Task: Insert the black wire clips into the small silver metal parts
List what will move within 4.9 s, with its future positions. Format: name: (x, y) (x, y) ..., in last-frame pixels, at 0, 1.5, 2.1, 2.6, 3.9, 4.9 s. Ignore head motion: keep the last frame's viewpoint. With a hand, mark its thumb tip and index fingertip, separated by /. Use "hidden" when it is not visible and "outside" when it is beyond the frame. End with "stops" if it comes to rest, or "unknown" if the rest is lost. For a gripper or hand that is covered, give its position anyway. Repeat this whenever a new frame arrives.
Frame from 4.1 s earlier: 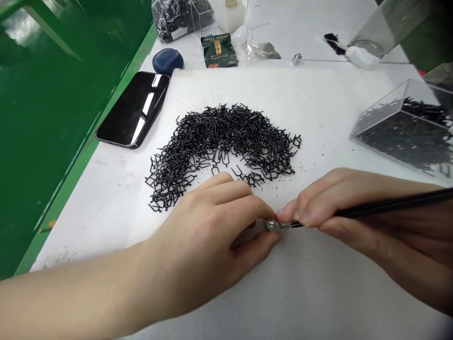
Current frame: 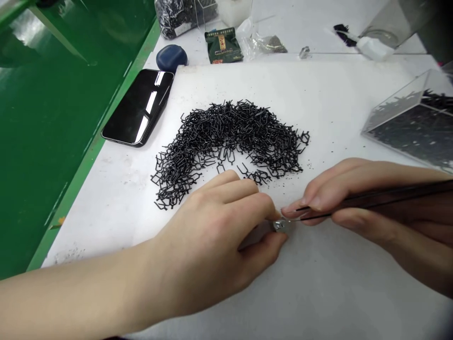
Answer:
black tweezers: (379, 200) (388, 206) (378, 209) hidden (385, 210) (374, 206)
left hand: (276, 227)/(272, 230) (279, 228)/(276, 233) (280, 226)/(279, 232) (280, 227)/(281, 233) (279, 228)/(289, 222) (280, 230)/(289, 225)
right hand: (321, 220)/(313, 210) (322, 226)/(307, 214) (316, 228)/(303, 208) unknown

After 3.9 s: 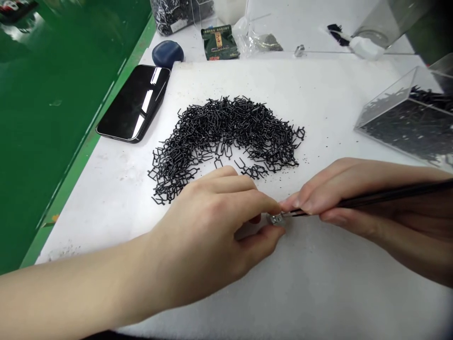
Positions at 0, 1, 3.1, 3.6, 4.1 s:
black tweezers: (375, 198) (364, 193) (361, 242) (364, 238) (368, 234)
left hand: (275, 221)/(285, 215) (276, 222)/(284, 217) (273, 218)/(273, 219) (274, 221)/(276, 220) (275, 221)/(278, 218)
right hand: (317, 221)/(309, 216) (287, 236)/(283, 201) (327, 252)/(297, 231) unknown

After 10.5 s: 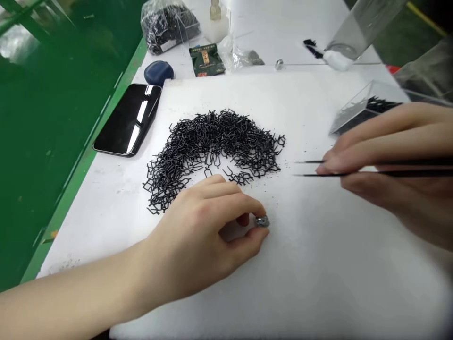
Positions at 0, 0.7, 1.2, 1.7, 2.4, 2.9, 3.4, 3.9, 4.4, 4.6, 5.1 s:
small silver metal part: (262, 221) (260, 219) (259, 222) (254, 218) (263, 204) (257, 194) (255, 187) (258, 188) (257, 189) (257, 190) (258, 196)
black tweezers: (382, 168) (313, 189) stops
black wire clip: hidden hidden hidden (240, 94) hidden hidden (272, 184) (278, 187) (274, 190) (275, 191) (280, 196)
left hand: (254, 222)/(262, 222) (250, 222)/(257, 221) (254, 224)/(260, 224) (250, 233)/(258, 224) (270, 222)/(279, 193) (274, 209)/(259, 191) (270, 202)/(264, 177) (276, 200)/(264, 174) (278, 202)/(265, 174) (279, 202)/(268, 175) (277, 214)/(257, 189)
right hand: (324, 180)/(316, 175) (352, 175)/(321, 183) (241, 132)/(235, 127) (240, 103)/(246, 104) (293, 173)/(305, 161) (262, 188)/(266, 155) (284, 191)/(275, 189) (283, 193)/(309, 164) (281, 194)/(295, 172) (286, 198)/(294, 176) (286, 198)/(305, 184)

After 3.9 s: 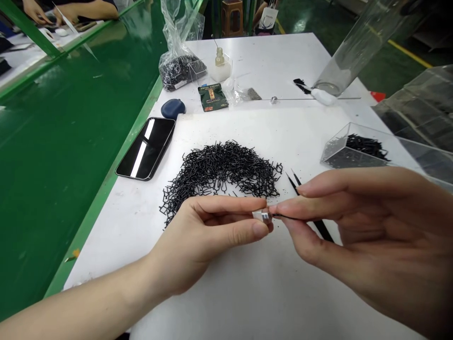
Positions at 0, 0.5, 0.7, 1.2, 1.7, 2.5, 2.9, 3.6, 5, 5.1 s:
small silver metal part: (263, 216) (262, 217) (263, 218) (264, 224) (264, 222) (263, 218) (262, 218) (263, 217) (264, 226) (264, 225)
black wire clip: (279, 216) (276, 217) (277, 218) (281, 223) (282, 222) (283, 220) (283, 219) (282, 219) (284, 229) (284, 228)
left hand: (278, 228)/(268, 204) (279, 229)/(269, 204) (280, 229)/(271, 205) (280, 240)/(263, 217) (285, 237)/(265, 215) (279, 232)/(265, 209) (275, 234)/(264, 209) (278, 232)/(264, 209) (283, 241)/(264, 219) (284, 243)/(265, 220)
right hand: (284, 220)/(301, 202) (282, 220)/(291, 206) (287, 223)/(291, 208) (287, 224)/(299, 216) (289, 224)/(300, 219) (290, 220)/(299, 214) (288, 222)/(313, 208) (292, 226)/(290, 215) (293, 225)/(303, 238) (294, 228)/(305, 241)

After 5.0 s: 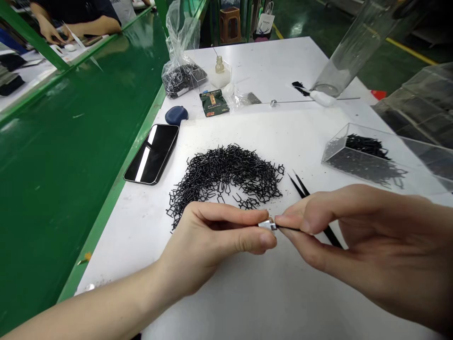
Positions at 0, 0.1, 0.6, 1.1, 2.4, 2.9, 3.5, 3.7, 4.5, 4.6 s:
small silver metal part: (268, 225) (267, 224) (267, 224) (266, 221) (267, 218) (268, 222) (270, 226) (270, 224) (257, 211) hidden
black wire clip: (287, 228) (287, 227) (289, 225) (287, 221) (288, 219) (289, 225) (292, 228) (292, 226) (308, 201) (309, 202)
left hand: (286, 238)/(268, 218) (287, 240)/(268, 219) (282, 242)/(267, 219) (281, 238)/(267, 216) (280, 231)/(270, 212) (282, 235)/(270, 216) (285, 239)/(272, 219) (284, 240)/(272, 217) (272, 221)/(273, 207) (280, 239)/(282, 232)
right hand: (295, 224)/(305, 235) (297, 226)/(307, 238) (292, 228)/(308, 228) (290, 229)/(315, 227) (289, 212)/(288, 211) (283, 230)/(327, 219) (284, 230)/(318, 219) (285, 230)/(322, 216) (301, 207)/(362, 189) (300, 208)/(356, 193)

